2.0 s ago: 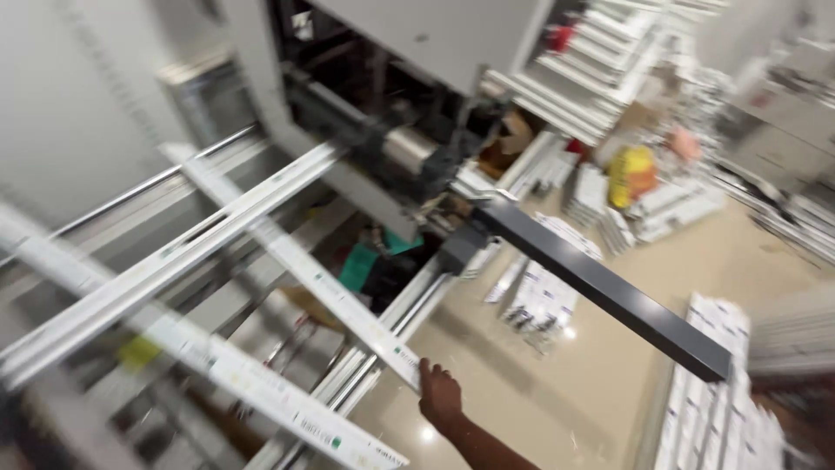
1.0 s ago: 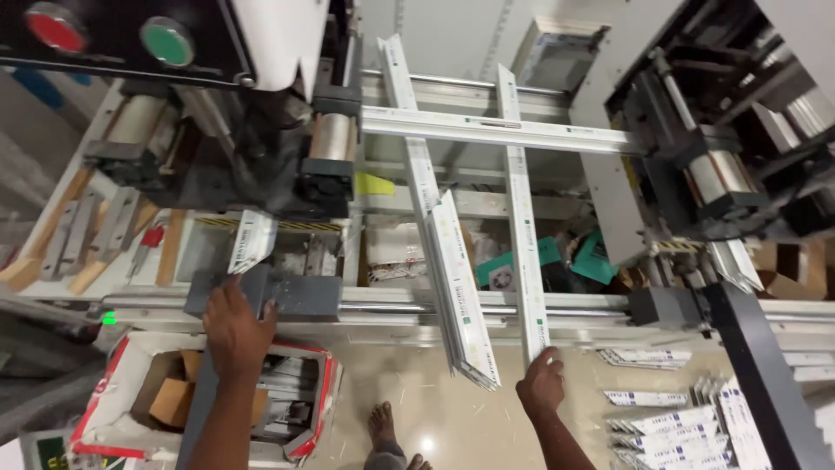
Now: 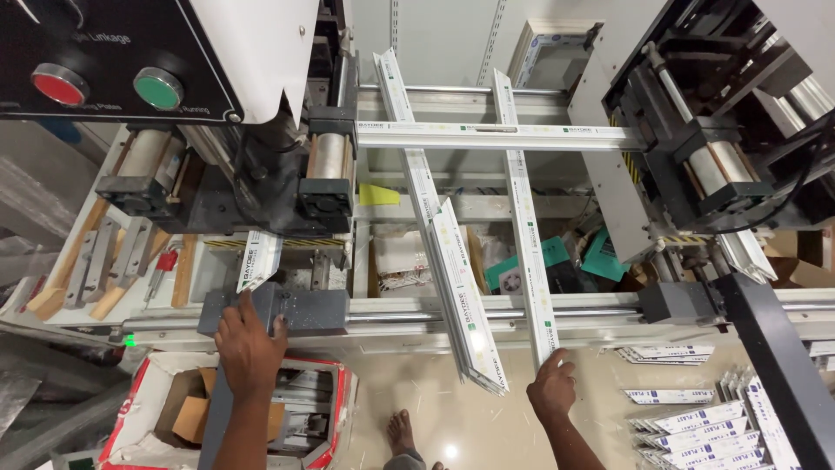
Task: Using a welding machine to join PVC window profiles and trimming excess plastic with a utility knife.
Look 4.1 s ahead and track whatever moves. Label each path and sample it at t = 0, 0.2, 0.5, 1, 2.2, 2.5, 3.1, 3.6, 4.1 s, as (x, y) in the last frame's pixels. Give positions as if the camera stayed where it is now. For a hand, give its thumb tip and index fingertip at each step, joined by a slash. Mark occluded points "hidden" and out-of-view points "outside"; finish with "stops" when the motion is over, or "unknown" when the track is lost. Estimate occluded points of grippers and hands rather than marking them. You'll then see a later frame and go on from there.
long white mitred PVC profile: (523, 219) (523, 220) (523, 219) (524, 218) (543, 340) (537, 336) (545, 359) (590, 351) (434, 330)
left hand: (280, 321)/(245, 292) (279, 320)/(244, 292) (279, 320)/(243, 293) (278, 320)/(244, 294) (278, 321)/(245, 294) (276, 321)/(242, 294) (281, 323)/(245, 298) (292, 331)/(265, 306) (406, 453)/(415, 383)
right hand: (545, 378)/(567, 351) (545, 378)/(567, 351) (546, 377)/(567, 352) (546, 378)/(568, 351) outside/(600, 452) outside/(588, 453) outside outside outside

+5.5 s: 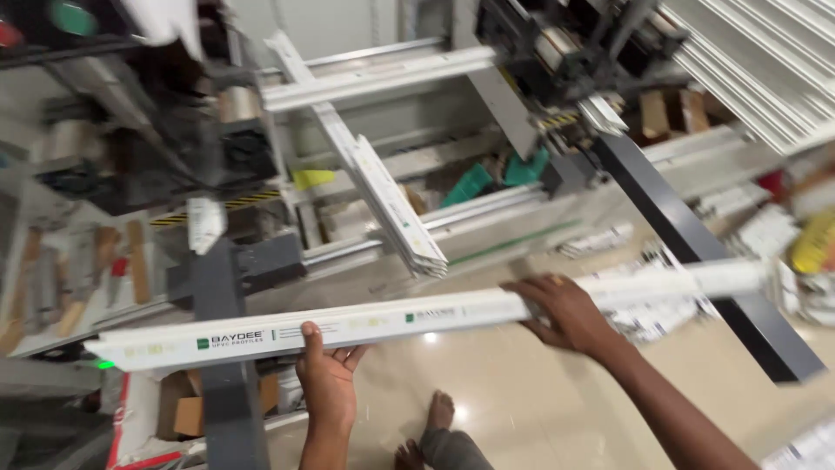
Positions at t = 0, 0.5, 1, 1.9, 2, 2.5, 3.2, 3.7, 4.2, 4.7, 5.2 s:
long white mitred PVC profile: (431, 315) (461, 290) (470, 265) (453, 272) (451, 276) (447, 275) stops
left hand: (307, 328)/(328, 318) (357, 313)/(372, 315) (353, 302)/(368, 302) (362, 276)/(352, 290) (360, 276)/(352, 290) (354, 276)/(348, 293) stops
right hand: (519, 325)/(503, 283) (509, 289)/(499, 261) (504, 263)/(496, 241) (506, 266)/(488, 246) (501, 272)/(485, 245) (492, 268)/(485, 240) stops

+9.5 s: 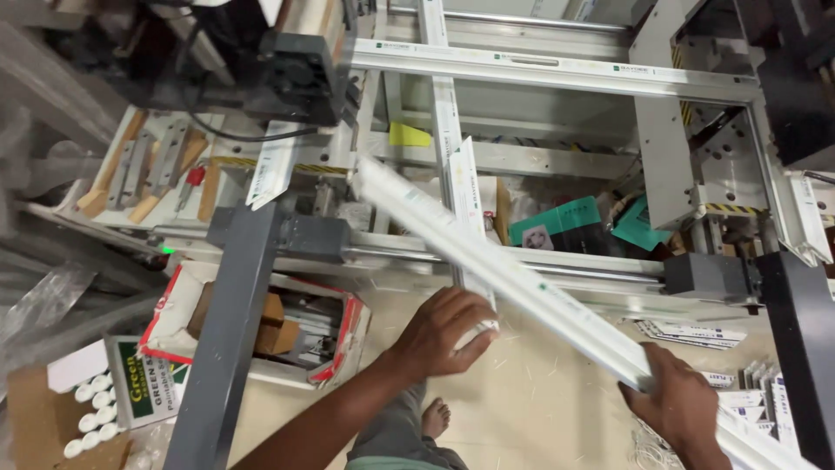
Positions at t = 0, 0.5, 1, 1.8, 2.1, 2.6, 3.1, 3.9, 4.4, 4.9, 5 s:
long white mitred PVC profile: (574, 320) (654, 245) (632, 215) (577, 143) (557, 123) (535, 123) (528, 86) (534, 66) (569, 88) stops
U-shaped white PVC frame with slot: (535, 68) (535, 68) (529, 106) (542, 176) (530, 186) (547, 216) (543, 231) (543, 233) (532, 311) (600, 434) (594, 446)
left hand: (489, 330)/(489, 314) (535, 157)/(544, 130) (501, 123)/(519, 95) (524, 200)/(543, 183) (522, 224)/(541, 203) (514, 269)/(535, 249) (504, 287)/(519, 262) (501, 299)/(520, 265) (516, 358)/(536, 322) (550, 457)/(574, 395) (538, 469)/(547, 402)
right hand: (621, 384)/(637, 347) (692, 415)/(722, 391) unknown

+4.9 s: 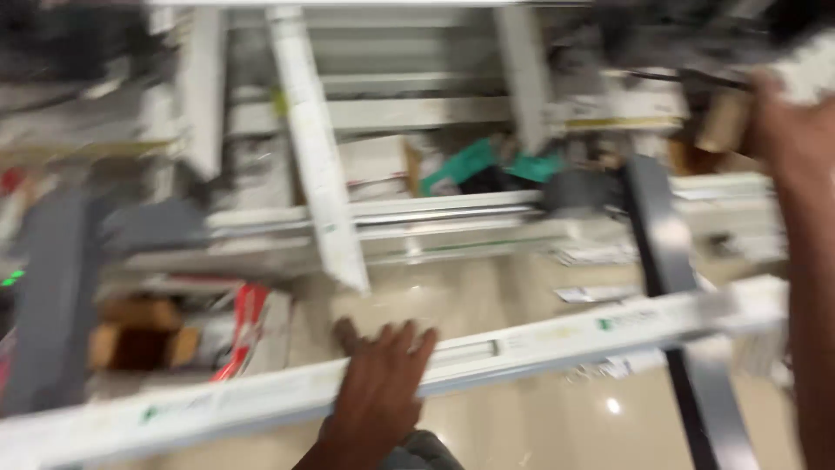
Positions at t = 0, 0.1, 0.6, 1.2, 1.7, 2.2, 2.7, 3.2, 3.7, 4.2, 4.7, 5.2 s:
U-shaped white PVC frame with slot: (417, 369) (420, 378) (437, 380) (412, 366) (240, 255) (509, 297) (582, 443) outside (441, 384) (404, 278) (378, 283) (372, 266)
left hand: (422, 399)/(431, 332) (416, 413)/(417, 346) (400, 376)/(405, 350) (375, 390)/(400, 345) (214, 265)/(247, 212) unknown
right hand: (768, 99)/(831, 89) (739, 69)/outside outside (679, 149)/(688, 108) (336, 321)/(370, 200) (418, 364)/(518, 270) (666, 439)/(642, 366) (660, 421)/(643, 404) (523, 331)/(543, 328) (463, 246)/(474, 248) (463, 253)/(468, 252) (455, 249)/(451, 248)

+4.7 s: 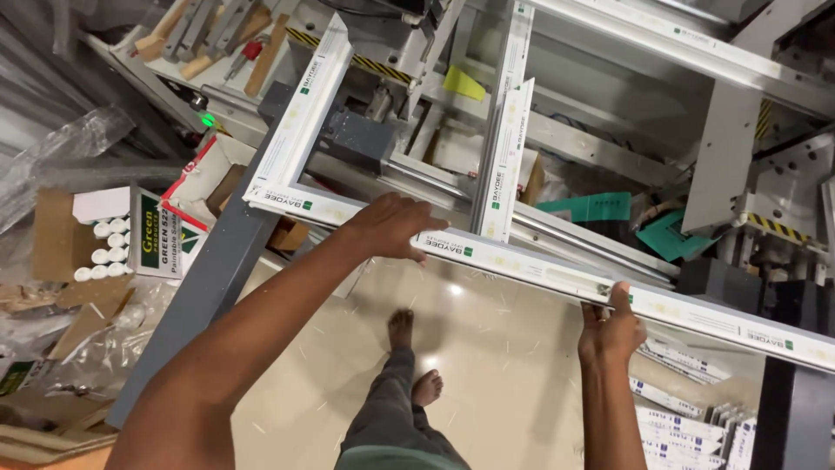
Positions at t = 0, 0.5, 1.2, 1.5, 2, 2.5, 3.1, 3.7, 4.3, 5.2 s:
U-shaped white PVC frame with slot: (535, 270) (537, 253) (571, 192) (584, 206) (564, 200) (588, 210) (614, 221) (607, 215) (612, 207) (595, 201)
left hand: (422, 266)/(443, 225) (424, 239)/(448, 204) (532, 168)/(531, 153) (675, 273)/(686, 250) (713, 290)/(720, 256) (726, 306)/(741, 267) (800, 334)/(812, 296) (794, 326)/(801, 303) (797, 320)/(800, 301) (800, 316)/(811, 303)
right hand: (623, 288)/(621, 290) (618, 281)/(606, 278) (625, 233)/(648, 223) (718, 317)/(717, 312) outside/(832, 381) outside outside outside outside outside

